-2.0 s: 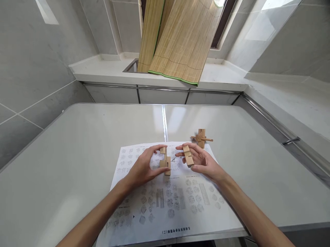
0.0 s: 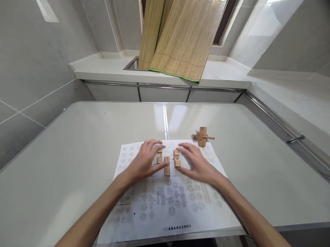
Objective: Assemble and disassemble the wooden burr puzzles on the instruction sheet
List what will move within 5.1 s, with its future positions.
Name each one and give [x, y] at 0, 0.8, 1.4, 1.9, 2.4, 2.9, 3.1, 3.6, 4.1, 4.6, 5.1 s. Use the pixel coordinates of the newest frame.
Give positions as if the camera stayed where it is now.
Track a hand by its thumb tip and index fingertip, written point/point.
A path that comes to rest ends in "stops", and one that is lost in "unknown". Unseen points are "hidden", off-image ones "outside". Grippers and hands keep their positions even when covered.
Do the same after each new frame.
notched wooden block: [160, 156] [159, 152] [175, 162] [189, 154] [182, 154] [173, 164] [173, 163] [172, 167] [182, 161] [183, 160] [170, 145]
notched wooden block: [167, 166] [167, 166] [167, 166] [167, 167] [169, 160] [172, 159] [172, 159] [173, 160] [172, 161] [173, 160] [163, 149]
left hand: [167, 163]/[167, 150] [162, 160]/[163, 143] [174, 173]/[176, 153] [171, 183]/[170, 158] [173, 173]/[170, 151] [177, 176]/[173, 152] [177, 177]/[175, 153] [177, 176]/[175, 152] [176, 166]/[176, 167] [177, 163]/[178, 160] [164, 147]/[166, 147]
right hand: [179, 168]/[176, 150] [171, 182]/[164, 161] [178, 162]/[175, 154] [187, 152]/[185, 153] [187, 151]/[180, 158] [180, 163]/[179, 162] [179, 165]/[180, 163] [177, 168]/[180, 166] [172, 175]/[180, 169] [172, 173]/[184, 169] [175, 169]/[179, 161]

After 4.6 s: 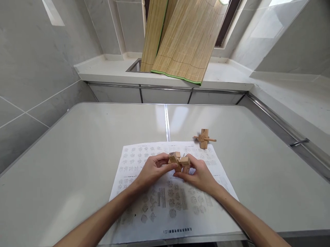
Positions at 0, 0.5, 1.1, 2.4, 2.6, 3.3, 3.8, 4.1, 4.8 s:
notched wooden block: [184, 162] [171, 146] [172, 152] hidden hidden hidden hidden hidden hidden
notched wooden block: [174, 161] [164, 151] [164, 152] hidden hidden hidden hidden hidden hidden
notched wooden block: [178, 155] [178, 161] [185, 150] [178, 164] [178, 164] hidden hidden hidden hidden
left hand: [178, 165]/[179, 162] [166, 149]/[167, 148] [165, 148]/[168, 148] [167, 154]/[170, 159] [167, 154]/[168, 162] [171, 159]/[168, 167] [181, 176]/[176, 155] [181, 175]/[178, 159] [180, 174]/[181, 158]
right hand: [173, 175]/[185, 171] [176, 171]/[180, 163] [182, 158]/[186, 154] [178, 166]/[177, 162] [179, 167]/[176, 163] [178, 172]/[174, 167] [182, 162]/[182, 159] [183, 164]/[182, 162] [181, 164]/[180, 171]

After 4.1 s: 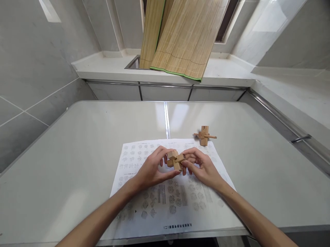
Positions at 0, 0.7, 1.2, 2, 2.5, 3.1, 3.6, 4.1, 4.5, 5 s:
chunky wooden burr puzzle: [175, 161] [175, 160] [178, 166] [190, 141] [193, 139] stops
left hand: [181, 173]/[177, 157] [180, 171]/[181, 155] [180, 184]/[182, 156] [172, 158]/[173, 150] [173, 162]/[176, 159] [175, 167]/[178, 166] stops
right hand: [182, 161]/[182, 159] [181, 161]/[179, 168] [185, 169]/[186, 178] [193, 143]/[193, 149] [195, 142]/[195, 146] [189, 149]/[194, 156] stops

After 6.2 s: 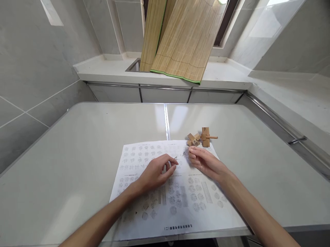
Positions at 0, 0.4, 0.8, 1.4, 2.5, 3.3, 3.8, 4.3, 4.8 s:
flat-slat wooden cross puzzle: [206, 137] [206, 137] [206, 137] [206, 137] [212, 135] [185, 158] [178, 167] [175, 165] [175, 157]
left hand: [176, 167]/[178, 167] [175, 167]/[177, 167] [175, 167]/[177, 168] [175, 166]/[177, 167] [174, 167]/[177, 168] [182, 177]/[174, 152] [182, 191]/[179, 155] [182, 186]/[175, 155] [180, 181]/[172, 145]
right hand: [190, 150]/[195, 156] [191, 147]/[193, 154] [201, 140]/[206, 153] [219, 135]/[217, 134] [220, 134]/[224, 144] [190, 161]/[196, 159] [184, 170]/[184, 168] [184, 162]/[183, 163] [182, 160]/[179, 160]

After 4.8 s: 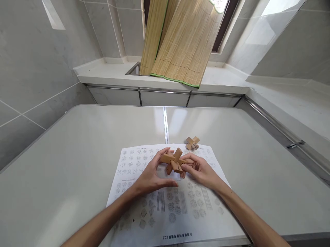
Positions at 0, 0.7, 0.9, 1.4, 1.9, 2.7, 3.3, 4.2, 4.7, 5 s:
flat-slat wooden cross puzzle: [174, 161] [174, 164] [174, 163] [177, 172] [171, 161] [171, 163] [175, 166] [176, 167] [176, 169] [179, 170]
left hand: [179, 186]/[171, 149] [180, 184]/[174, 153] [179, 184]/[173, 152] [178, 192]/[181, 158] [176, 180]/[170, 149] [178, 180]/[170, 150] [181, 188]/[176, 154] [182, 193]/[171, 152] [183, 199]/[170, 155] [187, 200]/[180, 159]
right hand: [181, 165]/[178, 164] [179, 164]/[180, 165] [180, 162]/[179, 162] [189, 168]/[175, 155] [190, 161]/[182, 152] [177, 179]/[171, 158] [182, 164]/[180, 165] [183, 160]/[181, 161] stops

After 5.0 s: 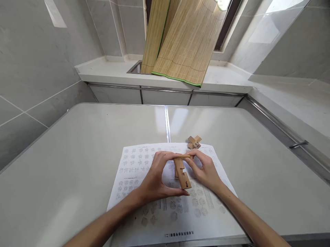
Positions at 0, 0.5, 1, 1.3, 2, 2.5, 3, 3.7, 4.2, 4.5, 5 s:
flat wooden slat with side notch: hidden [178, 160] [167, 160] [164, 161] [165, 164] [162, 165] [168, 171] [159, 159] [138, 155] [125, 152] [125, 152]
flat wooden slat with side notch: hidden [178, 166] [178, 166] [178, 166] [178, 166] [178, 166] [176, 167] [162, 156] [143, 151] [131, 148] [131, 148]
flat wooden slat with oval slot: hidden [183, 155] [187, 162] [188, 172] [189, 169] [189, 170] [185, 172] [157, 154] [141, 145] [137, 142] [137, 142]
left hand: [189, 198]/[182, 157] [177, 175]/[188, 176] [171, 161]/[168, 151] [168, 161]/[165, 150] [169, 163]/[166, 150] [165, 165]/[166, 151] [180, 187]/[178, 155] [168, 163]/[165, 149] [149, 146]/[144, 136] [162, 158]/[166, 150] [170, 172]/[176, 169]
right hand: [187, 157]/[185, 159] [187, 156]/[187, 159] [195, 149]/[189, 154] [186, 154]/[184, 164] [187, 155]/[186, 159] [186, 156]/[185, 158] [183, 159]/[179, 156] [184, 160]/[181, 152] [186, 158]/[183, 155] [187, 154]/[185, 155] [193, 147]/[195, 143]

